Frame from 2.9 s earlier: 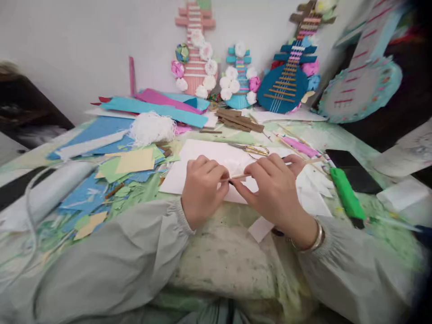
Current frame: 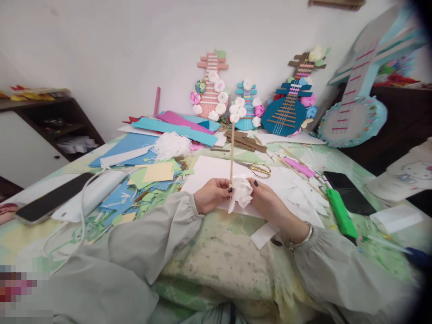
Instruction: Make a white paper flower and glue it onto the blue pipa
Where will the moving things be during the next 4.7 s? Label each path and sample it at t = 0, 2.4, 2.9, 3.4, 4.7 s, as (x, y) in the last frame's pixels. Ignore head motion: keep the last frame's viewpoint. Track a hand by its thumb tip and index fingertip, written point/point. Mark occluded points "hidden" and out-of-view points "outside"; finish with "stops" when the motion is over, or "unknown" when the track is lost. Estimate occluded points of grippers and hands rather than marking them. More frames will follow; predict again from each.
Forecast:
white paper flower: (241, 193) (241, 195) (243, 194) (243, 195) (245, 203)
thin wooden stick: (232, 155) (239, 158) (240, 158) (241, 158) (263, 169)
left hand: (237, 192)/(233, 189) (241, 191)/(233, 189) (242, 191)/(234, 189) (241, 192)/(234, 190) (247, 205)/(240, 200)

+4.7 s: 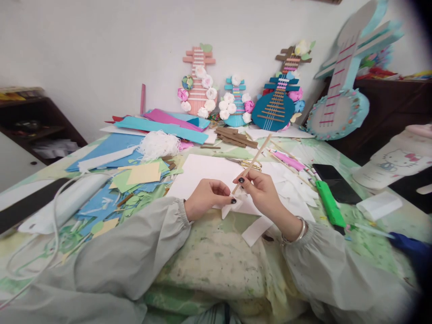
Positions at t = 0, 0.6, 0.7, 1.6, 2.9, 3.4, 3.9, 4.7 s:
white paper flower: (236, 200) (237, 205) (237, 205) (238, 205) (226, 199) (227, 188) (228, 198) (229, 203)
thin wooden stick: (252, 164) (253, 164) (251, 164) (252, 162) (226, 171) (232, 166) (226, 175) (226, 175)
left hand: (237, 202)/(230, 197) (239, 205)/(233, 200) (238, 206)/(233, 201) (239, 205)/(232, 200) (228, 182)/(226, 182) (226, 176)/(225, 175) (231, 187)/(231, 186) (225, 189)/(226, 189)
right hand: (238, 176)/(238, 185) (239, 177)/(237, 185) (239, 178)/(237, 186) (240, 178)/(237, 185) (231, 198)/(229, 185) (234, 185)/(238, 183) (227, 197)/(229, 184) (231, 193)/(229, 184)

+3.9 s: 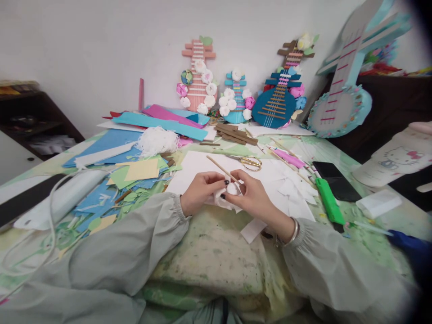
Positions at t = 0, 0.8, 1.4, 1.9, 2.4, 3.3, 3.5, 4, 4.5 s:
thin wooden stick: (225, 172) (226, 172) (221, 176) (219, 182) (215, 185) (214, 198) (214, 200) (213, 197) (209, 194)
left hand: (230, 184)/(230, 183) (225, 186)/(225, 185) (223, 186)/(224, 185) (225, 184)/(220, 184) (223, 181)/(220, 183) (225, 196)/(225, 188) (225, 197)/(226, 192) (228, 196)/(224, 196) (223, 183)/(219, 184)
right hand: (226, 194)/(228, 181) (231, 190)/(228, 181) (234, 193)/(233, 178) (236, 195)/(230, 194) (228, 200)/(228, 195) (229, 199)/(229, 194) (230, 198)/(230, 194) (228, 197)/(230, 196) (228, 195)/(229, 194)

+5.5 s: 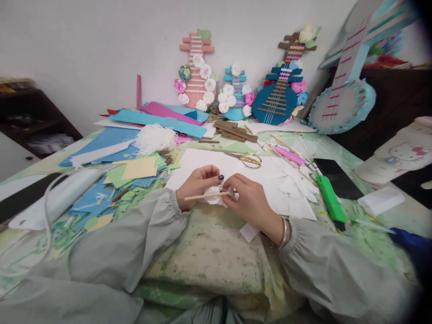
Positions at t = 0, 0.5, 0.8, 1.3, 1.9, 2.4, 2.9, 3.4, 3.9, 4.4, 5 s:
white paper flower: (216, 194) (217, 193) (218, 197) (222, 197) (224, 195) (225, 199) (223, 200) (224, 199) (225, 199) stops
thin wooden stick: (209, 195) (222, 182) (224, 177) (222, 174) (229, 167) (228, 166) (227, 167) (226, 167) (225, 168) (224, 168) (228, 168)
left hand: (226, 178)/(219, 178) (225, 183)/(221, 175) (226, 182)/(220, 178) (229, 181)/(223, 178) (228, 182)/(223, 178) (229, 185)/(223, 181) (230, 186)/(224, 183) (230, 186)/(224, 182) (230, 186)/(224, 183) stops
right hand: (228, 193)/(225, 191) (229, 192)/(227, 189) (224, 191)/(227, 188) (227, 189)/(228, 185) (229, 181)/(230, 179) (231, 181)/(234, 182) (229, 187)/(234, 183) (226, 186)/(236, 185) (227, 186)/(234, 184) (227, 190)/(234, 185) (229, 186)/(237, 183)

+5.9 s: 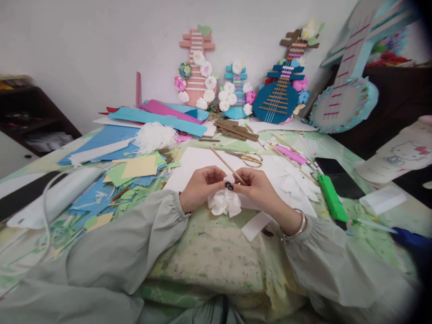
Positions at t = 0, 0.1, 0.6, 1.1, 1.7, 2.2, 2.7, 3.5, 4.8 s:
white paper flower: (225, 200) (225, 199) (220, 196) (218, 196) (220, 200) (223, 201) (223, 200) (226, 198) (229, 181)
thin wooden stick: (229, 167) (227, 167) (247, 157) (246, 169) (249, 179) (251, 179) (249, 179) (243, 180) (241, 179)
left hand: (234, 185)/(226, 180) (233, 185)/(227, 178) (228, 181)/(228, 175) (226, 179)/(226, 175) (228, 180)/(229, 174) (230, 182)/(231, 174) (230, 178)/(230, 176) (229, 183)/(234, 180) (228, 185)/(223, 183)
right hand: (227, 187)/(235, 186) (228, 183)/(232, 184) (254, 164)/(248, 158) (253, 175)/(247, 173) (245, 179)/(224, 172) (244, 180)/(224, 176) (241, 178)/(229, 168) (234, 180)/(234, 184) (233, 178)/(238, 182)

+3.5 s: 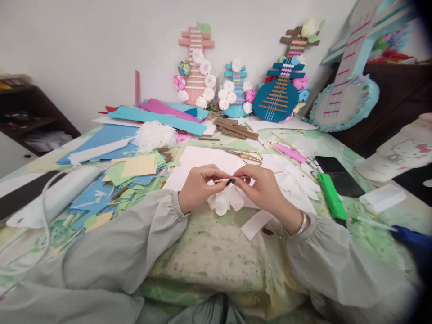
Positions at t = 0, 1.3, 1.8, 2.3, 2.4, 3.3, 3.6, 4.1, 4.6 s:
white paper flower: (226, 197) (229, 180) (228, 182) (228, 193) (228, 194) (226, 199) stops
thin wooden stick: (243, 178) (240, 178) (240, 178) (243, 178) (243, 178) (252, 179) stops
left hand: (228, 182)/(233, 178) (227, 183)/(223, 182) (225, 187)/(224, 181) (229, 187)/(224, 181) (231, 187)/(225, 181) (235, 180)/(228, 182) stops
right hand: (234, 179)/(234, 183) (233, 177)/(238, 180) (232, 179)/(237, 181) (234, 179)/(239, 181) (235, 178)/(240, 180) (237, 175)/(238, 182) (237, 176)/(237, 182) (235, 175)/(237, 186) (232, 178)/(240, 189)

